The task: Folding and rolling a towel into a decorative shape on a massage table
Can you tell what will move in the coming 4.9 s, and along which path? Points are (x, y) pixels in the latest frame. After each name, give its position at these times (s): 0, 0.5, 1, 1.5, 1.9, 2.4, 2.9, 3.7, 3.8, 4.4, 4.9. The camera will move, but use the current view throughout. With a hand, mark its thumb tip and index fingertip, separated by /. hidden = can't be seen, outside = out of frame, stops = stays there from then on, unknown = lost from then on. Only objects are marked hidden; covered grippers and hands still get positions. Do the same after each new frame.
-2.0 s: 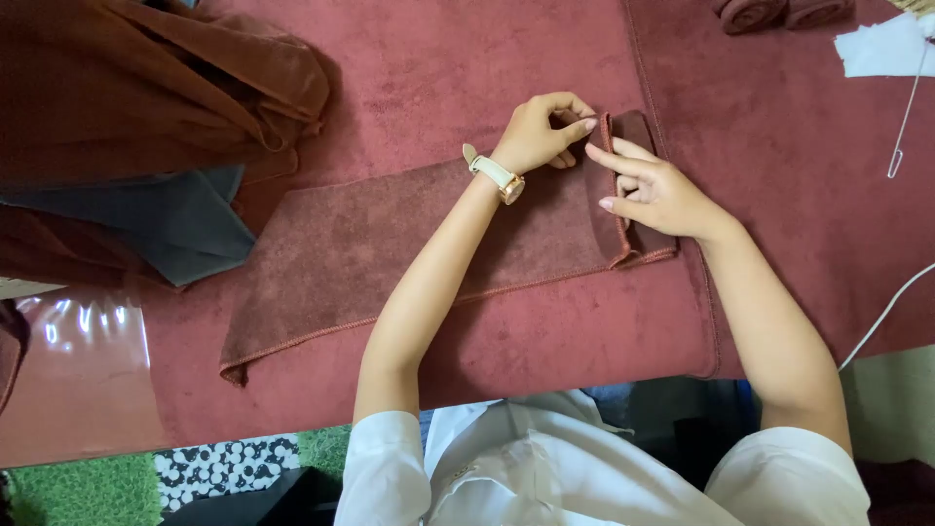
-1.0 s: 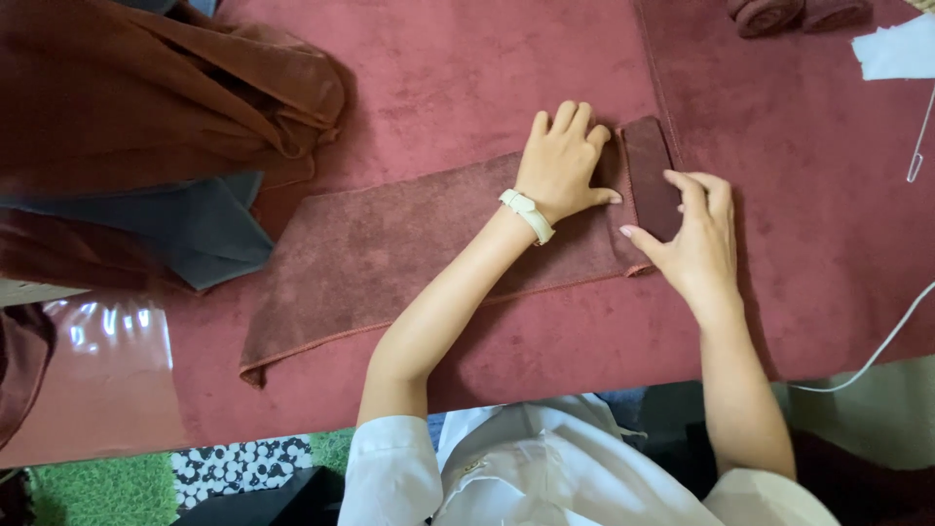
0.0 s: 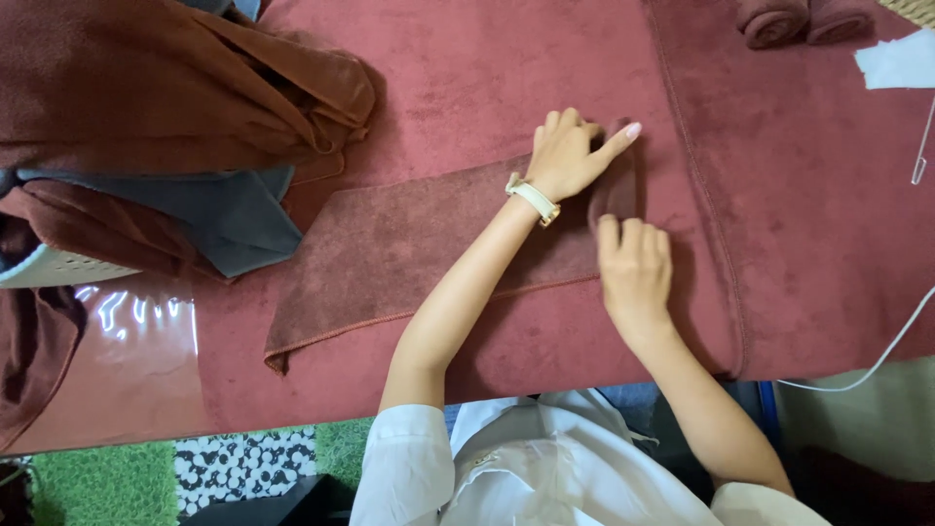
maroon towel: (450, 241) (456, 245) (452, 245) (450, 245) (450, 241) (448, 245) (448, 247) (444, 249) (443, 250) (436, 251) (433, 249)
left hand: (631, 132)/(603, 150) (624, 155)/(591, 143) (586, 163)/(590, 139) (592, 150)/(599, 146) (599, 239)/(587, 167) (600, 242)/(589, 167) (601, 240)/(590, 168) (610, 278)/(595, 285) (608, 277)/(594, 287) (588, 283)/(576, 288) (589, 277)/(590, 236)
right hand: (613, 228)/(611, 221) (593, 259)/(594, 242) (597, 297)/(585, 261) (595, 299)/(587, 263) (601, 311)/(588, 273) (644, 215)/(618, 216) (602, 221)/(604, 222) (610, 227)/(587, 221) (607, 231)/(582, 218) (548, 229)/(554, 198) (531, 206)/(541, 185)

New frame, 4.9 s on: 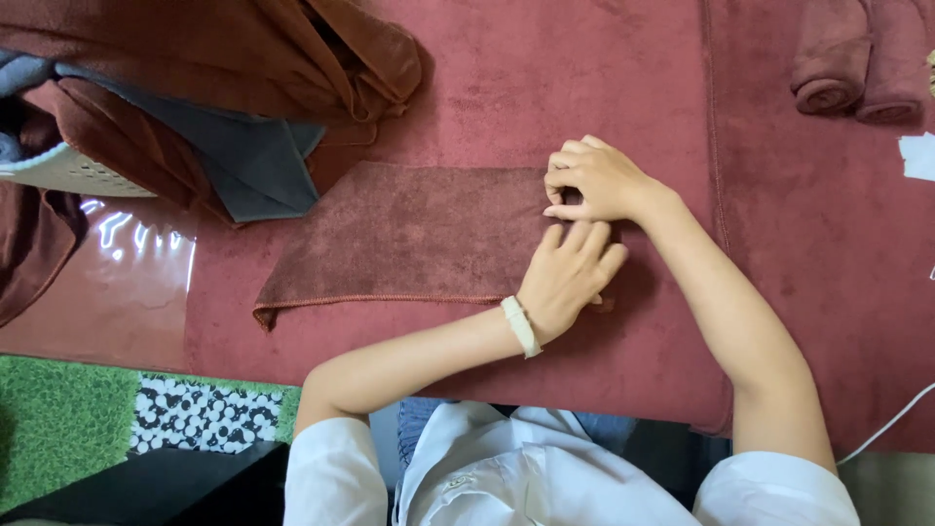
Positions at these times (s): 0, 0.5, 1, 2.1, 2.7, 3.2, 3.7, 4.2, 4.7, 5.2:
maroon towel: (446, 235) (450, 233) (453, 233) (458, 235) (459, 232) (472, 233) (485, 208) (462, 213) (434, 225) (435, 222)
left hand: (593, 296)/(604, 255) (594, 305)/(623, 258) (597, 304)/(616, 259) (596, 302)/(613, 254) (599, 308)/(613, 258) (617, 300)/(632, 253) (610, 283)/(622, 238) (610, 263)/(604, 263) (583, 281)/(572, 251) (575, 275)/(561, 265)
right hand: (551, 215)/(566, 197) (550, 211)/(568, 196) (566, 177)/(574, 183) (563, 173)/(576, 170) (565, 174)/(577, 170) (578, 160)/(588, 164) (644, 179)/(615, 177) (614, 188)/(583, 184) (597, 192)/(569, 190) (590, 195)/(562, 191)

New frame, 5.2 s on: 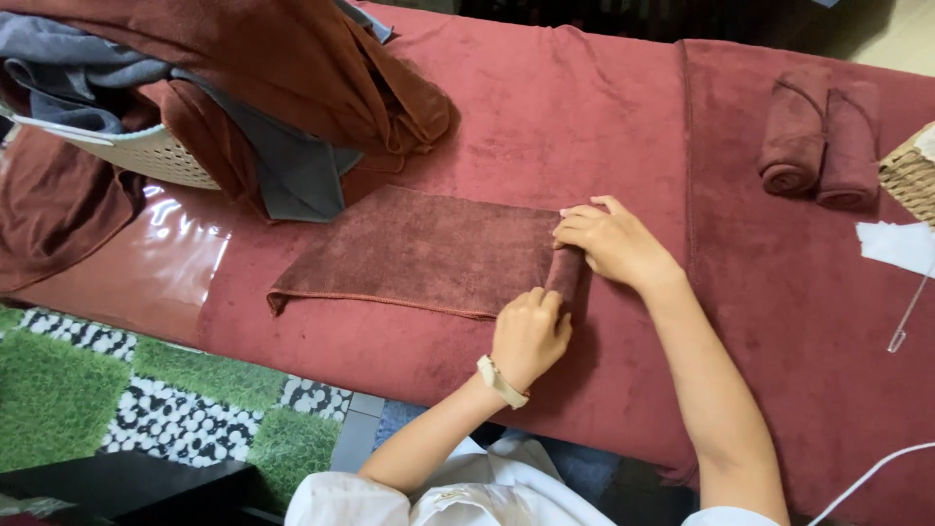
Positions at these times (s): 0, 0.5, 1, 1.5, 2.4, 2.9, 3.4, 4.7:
maroon towel: (446, 257) (472, 270) (482, 276) (484, 272) (481, 275) (484, 260) (477, 268) (463, 262)
left hand: (565, 320)/(554, 309) (591, 345)/(583, 329) (600, 353)/(587, 341) (580, 348)/(572, 344) (569, 350)/(593, 299) (550, 299)/(572, 299) (499, 219)/(506, 208) (479, 226)/(489, 201)
right hand: (587, 253)/(562, 246) (619, 265)/(604, 260) (622, 271)/(603, 280) (611, 268)/(594, 247) (575, 237)/(596, 244) (600, 273)/(601, 257) (579, 271)/(572, 260) (563, 282)/(526, 265)

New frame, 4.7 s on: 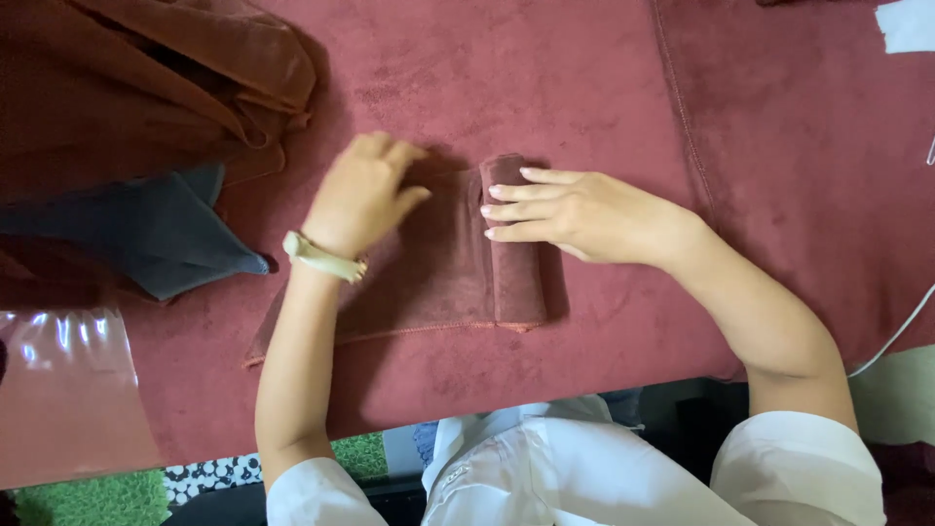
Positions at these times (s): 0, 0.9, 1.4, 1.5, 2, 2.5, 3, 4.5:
maroon towel: (421, 256) (510, 263) (498, 267) (495, 262) (499, 266) (518, 269) (516, 273) (525, 273)
left hand: (420, 197)/(418, 160) (497, 176)/(490, 164) (468, 267)/(461, 263) (529, 324)/(520, 319) (598, 352)/(577, 337) (569, 345)/(560, 331) (553, 280)/(553, 205) (580, 344)/(567, 325)
right hand: (548, 234)/(498, 235) (646, 273)/(605, 261) (629, 283)/(589, 265) (624, 284)/(585, 263) (622, 288)/(585, 265) (569, 335)/(563, 293) (562, 309)/(560, 287) (568, 314)/(564, 298)

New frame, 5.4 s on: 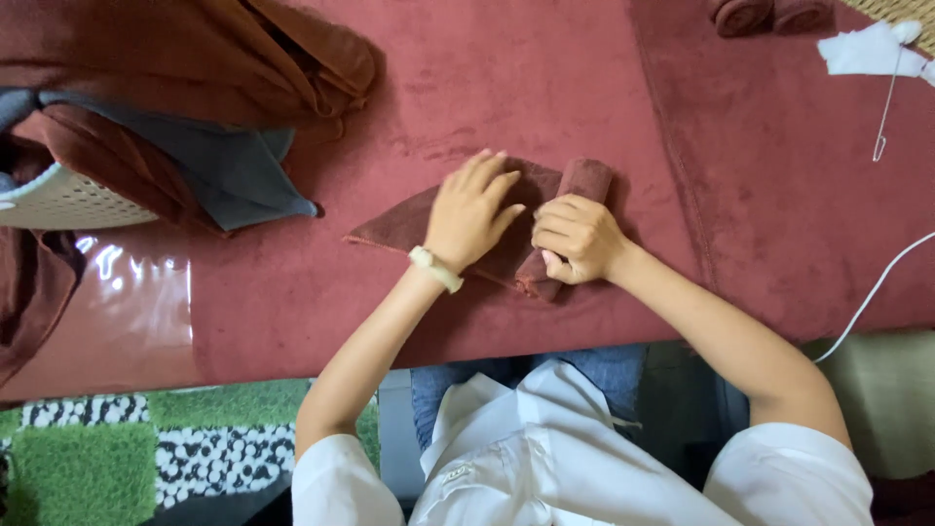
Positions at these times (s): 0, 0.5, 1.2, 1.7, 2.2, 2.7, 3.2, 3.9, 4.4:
maroon towel: (519, 231) (516, 227) (510, 220) (503, 223) stops
left hand: (523, 208)/(518, 175) (537, 217)/(542, 170) (513, 278)/(511, 258) (535, 287)/(513, 276) (503, 273)/(491, 261) (388, 234)/(376, 228) (520, 294)/(493, 271) (488, 259)/(475, 252) (407, 240)/(378, 236)
right hand: (538, 253)/(535, 240) (541, 251)/(547, 241) (507, 247)/(531, 243) (499, 246)/(521, 243) (494, 252)/(501, 242) (479, 242)/(509, 241) (482, 243)/(514, 243) (498, 257)/(489, 211) (499, 280)/(498, 220)

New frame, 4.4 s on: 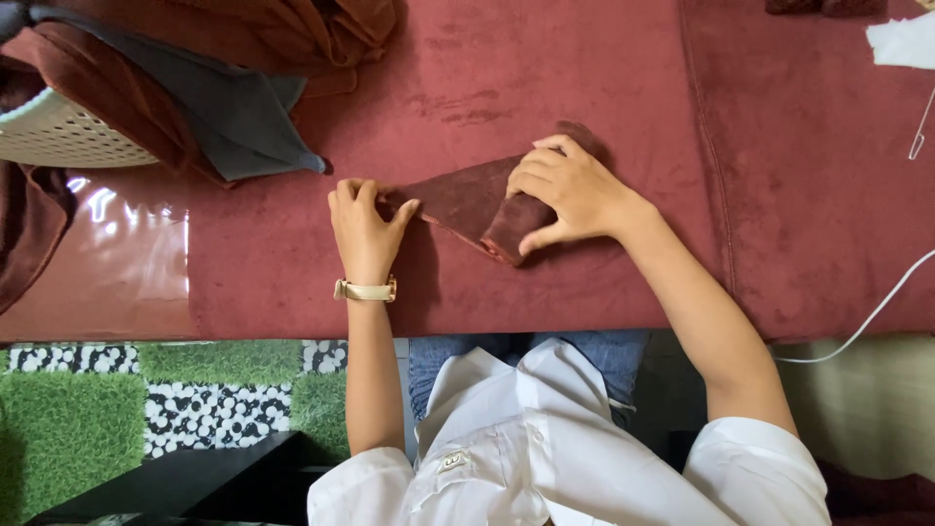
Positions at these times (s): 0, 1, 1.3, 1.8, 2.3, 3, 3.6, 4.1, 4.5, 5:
maroon towel: (514, 196) (537, 197) (540, 197) (535, 207) (522, 243) (508, 352) (512, 354) stops
left hand: (416, 206)/(386, 200) (501, 234)/(490, 236) (536, 254)/(525, 255) (544, 266)/(533, 268) (526, 302)/(516, 305) (504, 335)/(506, 338) (514, 351)/(505, 337) (505, 348)/(500, 346) (511, 354)/(508, 353) (512, 355)/(510, 361)
right hand: (511, 256)/(514, 192) (519, 258)/(519, 189) (533, 195)/(504, 169) (555, 236)/(511, 194) (537, 239)/(518, 204) (545, 348)/(538, 309) (530, 345)/(521, 348) (535, 353)/(523, 367) (536, 371)/(527, 374) (521, 352)/(521, 349)

